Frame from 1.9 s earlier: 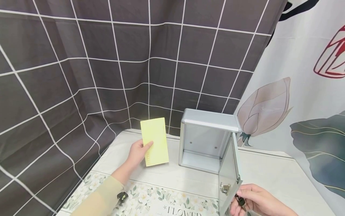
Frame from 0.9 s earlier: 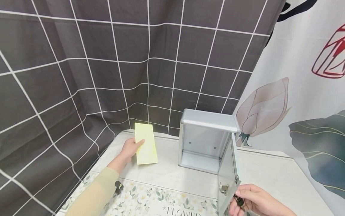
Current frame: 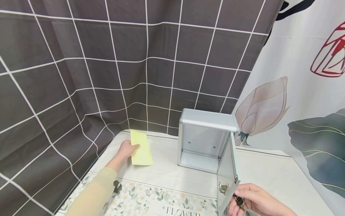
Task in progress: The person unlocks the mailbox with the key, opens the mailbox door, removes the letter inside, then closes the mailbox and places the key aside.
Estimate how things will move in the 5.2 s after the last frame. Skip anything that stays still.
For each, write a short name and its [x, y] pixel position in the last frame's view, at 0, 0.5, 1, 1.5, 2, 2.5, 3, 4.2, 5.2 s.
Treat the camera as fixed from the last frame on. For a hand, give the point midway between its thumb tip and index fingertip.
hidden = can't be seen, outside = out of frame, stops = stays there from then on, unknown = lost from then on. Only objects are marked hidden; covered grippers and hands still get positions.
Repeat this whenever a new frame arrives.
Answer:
yellow envelope: [141, 148] [139, 150] [139, 152] stops
bunch of black-headed keys: [238, 199] [238, 199] [238, 199] [238, 200] [238, 200] [238, 199] [238, 200] [238, 199] [230, 198]
left hand: [138, 146] [134, 149] [131, 150] [129, 151] [130, 149] [143, 141] [162, 140] [182, 139] [183, 139]
right hand: [236, 202] [236, 201] [236, 202] [236, 202] [236, 202] [236, 202] [236, 201] [236, 200] [228, 199]

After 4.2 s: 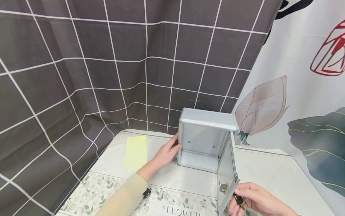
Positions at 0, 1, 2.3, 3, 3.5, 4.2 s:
silver mailbox door with red characters: [227, 173] [223, 172] [211, 163] [206, 158] [205, 154] [204, 149]
bunch of black-headed keys: [238, 199] [230, 197] [205, 183] [197, 175] [193, 169] [190, 162]
right hand: [236, 200] [228, 198] [203, 184] [194, 174] [190, 167] [187, 160]

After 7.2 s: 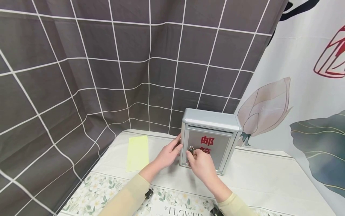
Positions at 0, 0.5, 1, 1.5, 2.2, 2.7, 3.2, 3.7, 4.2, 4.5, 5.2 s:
bunch of black-headed keys: [191, 152] [192, 152] [192, 152] [192, 152] [192, 152] [192, 152] [191, 154] [191, 160] [192, 167] [196, 176] [201, 196]
right hand: [191, 156] [193, 157] [193, 155] [192, 155] [192, 156] [193, 157] [192, 158] [189, 161] [192, 166] [196, 177] [202, 197]

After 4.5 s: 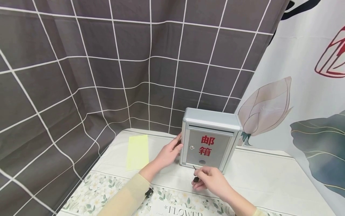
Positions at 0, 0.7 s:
bunch of black-headed keys: [196, 176] [201, 195]
right hand: [196, 177] [202, 196]

